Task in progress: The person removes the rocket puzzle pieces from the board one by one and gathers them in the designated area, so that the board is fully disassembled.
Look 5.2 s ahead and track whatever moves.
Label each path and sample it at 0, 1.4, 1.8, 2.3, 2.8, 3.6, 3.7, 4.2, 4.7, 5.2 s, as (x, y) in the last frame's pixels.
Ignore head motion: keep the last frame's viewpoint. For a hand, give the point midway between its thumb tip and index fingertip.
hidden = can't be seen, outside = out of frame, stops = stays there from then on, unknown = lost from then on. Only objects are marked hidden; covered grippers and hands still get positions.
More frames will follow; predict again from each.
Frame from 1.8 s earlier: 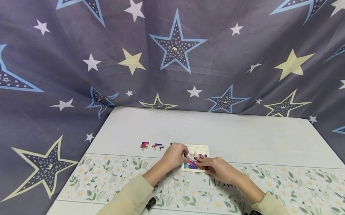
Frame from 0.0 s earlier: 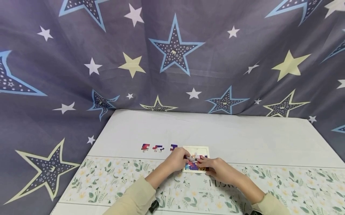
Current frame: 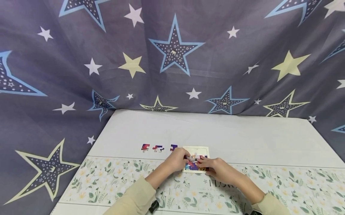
white and purple puzzle piece: (190, 159) (180, 155) (169, 155) (153, 158) (144, 158) stops
left hand: (186, 158) (174, 151) (162, 153) (147, 157) (138, 156) stops

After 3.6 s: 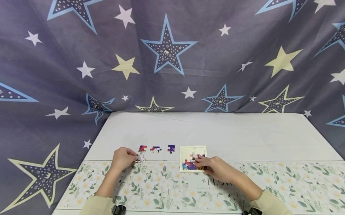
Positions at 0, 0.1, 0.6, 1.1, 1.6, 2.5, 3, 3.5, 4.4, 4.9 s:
left hand: (134, 156) (134, 156) (134, 157) (134, 157) (134, 157) (133, 157) (146, 151) (168, 148) (191, 155) (191, 155)

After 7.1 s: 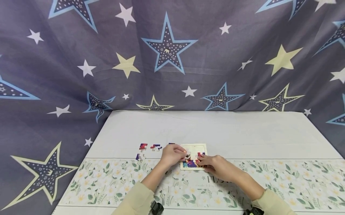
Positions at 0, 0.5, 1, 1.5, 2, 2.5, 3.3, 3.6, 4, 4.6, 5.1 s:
white puzzle piece with dark spot: (188, 155) (176, 158) (164, 159) (155, 159) stops
left hand: (182, 153) (171, 153) (159, 155) (150, 155) (150, 154) (150, 154) (150, 155) (150, 155) (157, 151) (178, 150) (195, 154)

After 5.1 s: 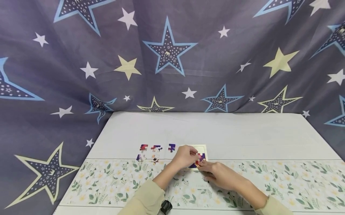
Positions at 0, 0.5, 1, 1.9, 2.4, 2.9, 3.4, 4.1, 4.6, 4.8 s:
red and purple puzzle piece: (202, 156) (202, 156) (202, 155) (202, 155) (193, 154) (179, 156) (171, 159) (172, 158) hidden hidden
left hand: (195, 154) (193, 154) (194, 153) (196, 151) (187, 151) (173, 153) (165, 155) (167, 154) (174, 154) (178, 157)

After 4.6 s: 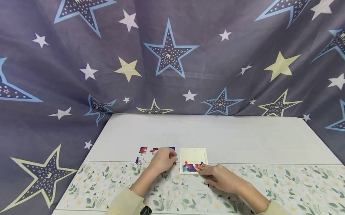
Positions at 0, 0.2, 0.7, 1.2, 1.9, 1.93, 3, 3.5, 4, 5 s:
teal and red puzzle piece: (185, 167) (185, 167) (186, 166) (186, 166) (187, 166) (187, 166) (187, 166) (189, 166) (184, 164) (150, 166)
left hand: (174, 157) (178, 160) (184, 165) (184, 164) (184, 163) (184, 163) (185, 160) (185, 162) (179, 160) (145, 161)

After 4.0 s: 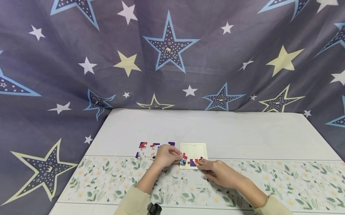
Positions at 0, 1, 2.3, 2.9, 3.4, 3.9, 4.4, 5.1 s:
teal and red puzzle piece: (183, 159) (150, 161) (136, 167) stops
left hand: (178, 155) (145, 157) (131, 164) (130, 163) (144, 155) (173, 157) (186, 162) (186, 158)

